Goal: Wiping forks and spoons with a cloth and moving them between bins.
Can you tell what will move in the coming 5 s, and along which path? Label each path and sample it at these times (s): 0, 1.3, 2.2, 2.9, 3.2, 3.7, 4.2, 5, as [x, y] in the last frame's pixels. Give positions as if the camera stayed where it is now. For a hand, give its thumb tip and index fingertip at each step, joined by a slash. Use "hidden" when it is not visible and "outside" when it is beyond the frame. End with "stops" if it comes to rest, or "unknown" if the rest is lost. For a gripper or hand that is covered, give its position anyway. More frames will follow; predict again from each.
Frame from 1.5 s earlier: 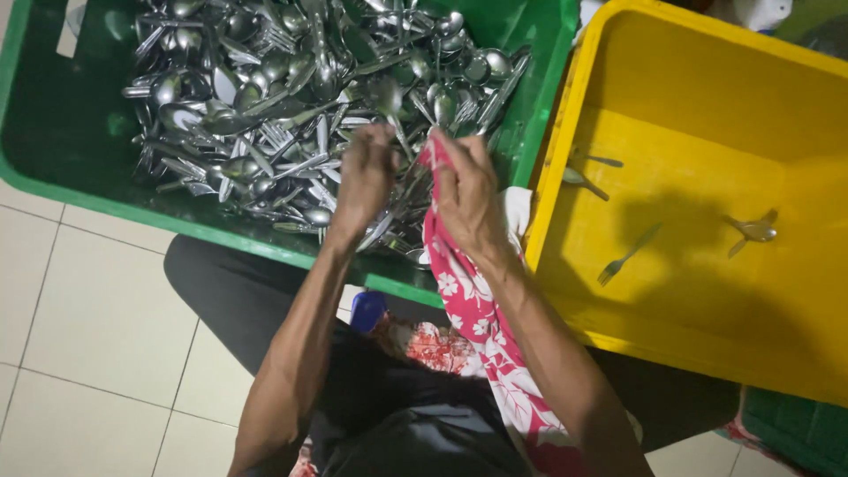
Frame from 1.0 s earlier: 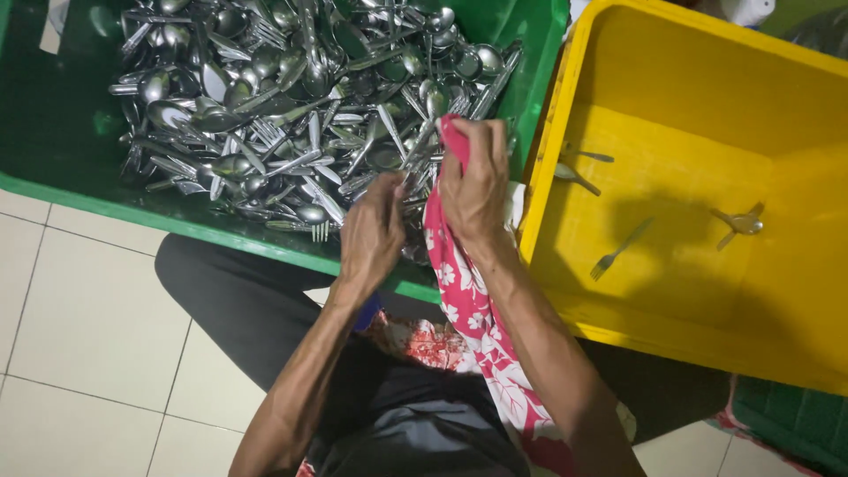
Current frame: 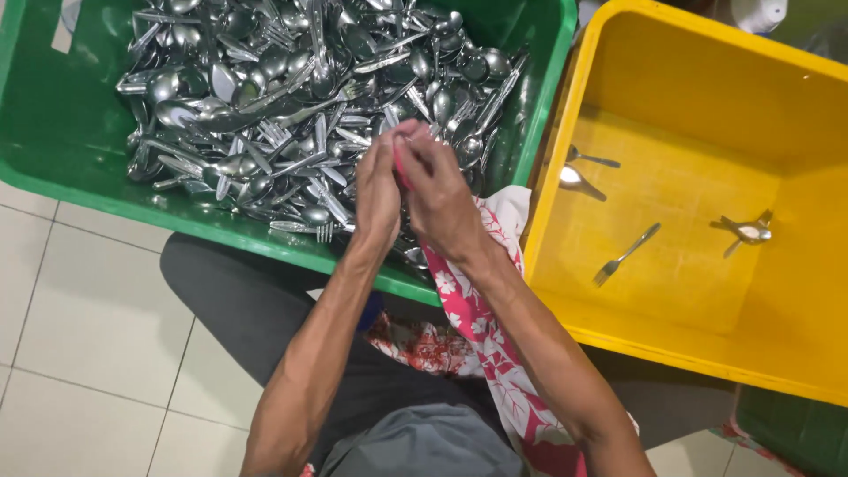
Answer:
pink and white floral cloth: [485, 318] [483, 327] [483, 324] [476, 311] [469, 302] [548, 343] [505, 254] [478, 305]
large metal spoon: hidden hidden hidden [320, 147] [326, 144] [335, 142] [361, 139] [373, 136]
left hand: [382, 141]/[410, 124] [377, 166]/[355, 170] [357, 155]/[352, 160] [268, 127]/[274, 119] [281, 149]/[286, 144] [294, 157]/[293, 151] [324, 155]/[323, 149] [350, 154]/[351, 150]
right hand: [413, 173]/[394, 152] [388, 247]/[388, 238] [387, 248]/[385, 241] [394, 173]/[389, 167] [452, 147]/[440, 152] [630, 377]/[617, 356] [509, 90]/[541, 59] [395, 144]/[391, 134]

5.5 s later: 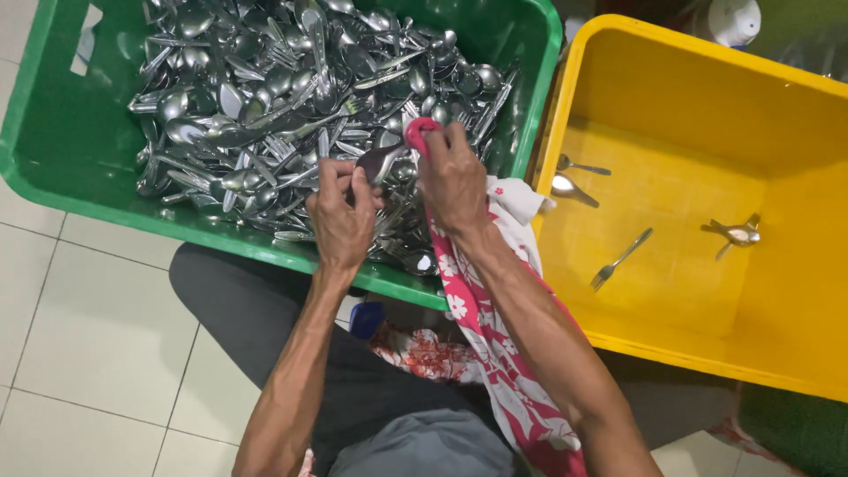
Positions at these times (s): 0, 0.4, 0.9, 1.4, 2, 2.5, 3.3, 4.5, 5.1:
pink and white floral cloth: [490, 318] [484, 298] [487, 305] [489, 296] [490, 310] stops
large metal spoon: [388, 155] [396, 179] [385, 168] [417, 77] [346, 103] [402, 149] [379, 170] [405, 178] [402, 196]
left hand: [351, 169]/[355, 164] [354, 160]/[357, 157] [349, 145]/[352, 143] [454, 204]/[431, 202] [362, 125]/[388, 118] [390, 173]/[407, 191] [364, 196]/[387, 197] [400, 201]/[405, 204] [396, 143]/[410, 130]
right hand: [423, 148]/[419, 140] [434, 151]/[426, 154] [405, 185]/[403, 182] [437, 136]/[437, 134] [417, 176]/[414, 165] [410, 160]/[411, 162] [429, 147]/[426, 140] [434, 135]/[428, 134] [403, 164]/[419, 171]

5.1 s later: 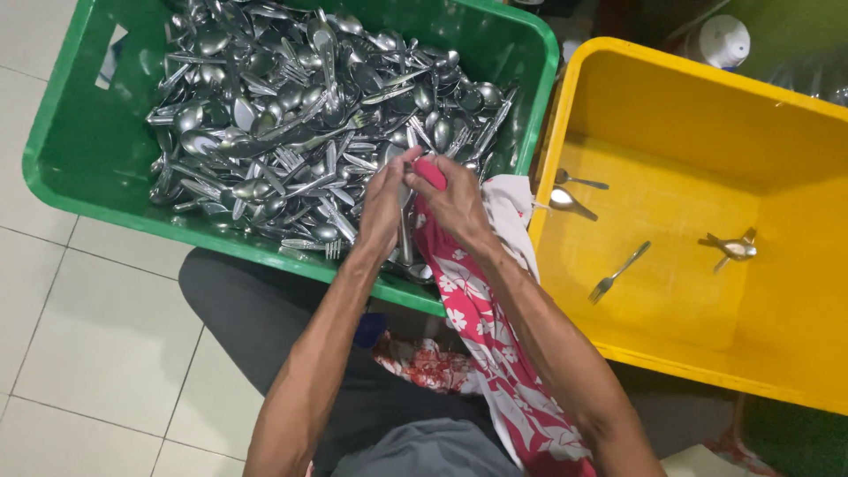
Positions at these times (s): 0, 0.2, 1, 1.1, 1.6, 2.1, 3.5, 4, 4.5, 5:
large metal spoon: [403, 209] [400, 199] [381, 193] [378, 183] [377, 185] [375, 181] [372, 137] [719, 221] stops
left hand: [397, 159]/[411, 147] [385, 148]/[412, 138] [360, 134]/[378, 137] [361, 137]/[375, 137] [352, 148]/[356, 152] [355, 144]/[362, 124] [321, 97]/[338, 80] [410, 160]/[407, 160] [354, 118]/[356, 111] [388, 177]/[396, 192]
right hand: [403, 179]/[419, 185] [427, 167]/[420, 175] [404, 215]/[401, 216] [419, 193]/[415, 195] [395, 213]/[397, 212] [417, 187]/[415, 200] [391, 227]/[390, 219] [396, 250]/[397, 242] [390, 240]/[389, 232] [443, 168]/[435, 161]

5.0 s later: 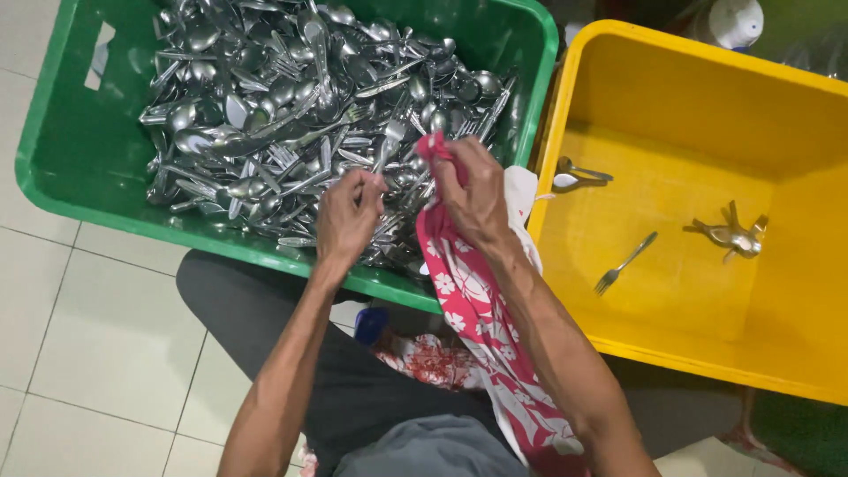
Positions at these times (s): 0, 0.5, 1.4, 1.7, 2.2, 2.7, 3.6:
pink and white floral cloth: [482, 315] [486, 318] [479, 286] [490, 319] [474, 307] [485, 306] [478, 318]
metal fork: [386, 152] [405, 187] [383, 168] [393, 162] [410, 151] [444, 117] [367, 155]
left hand: [377, 180]/[386, 194] [388, 207]/[401, 220] [377, 207]/[392, 215] [377, 194]/[391, 190] [404, 185]/[412, 199] [460, 250]/[462, 254] [354, 131]/[385, 144]
right hand: [433, 169]/[424, 162] [420, 158]/[414, 156] [467, 132]/[462, 121] [406, 176]/[385, 172] [419, 162]/[416, 145] [450, 130]/[435, 142] [390, 185]/[385, 195]

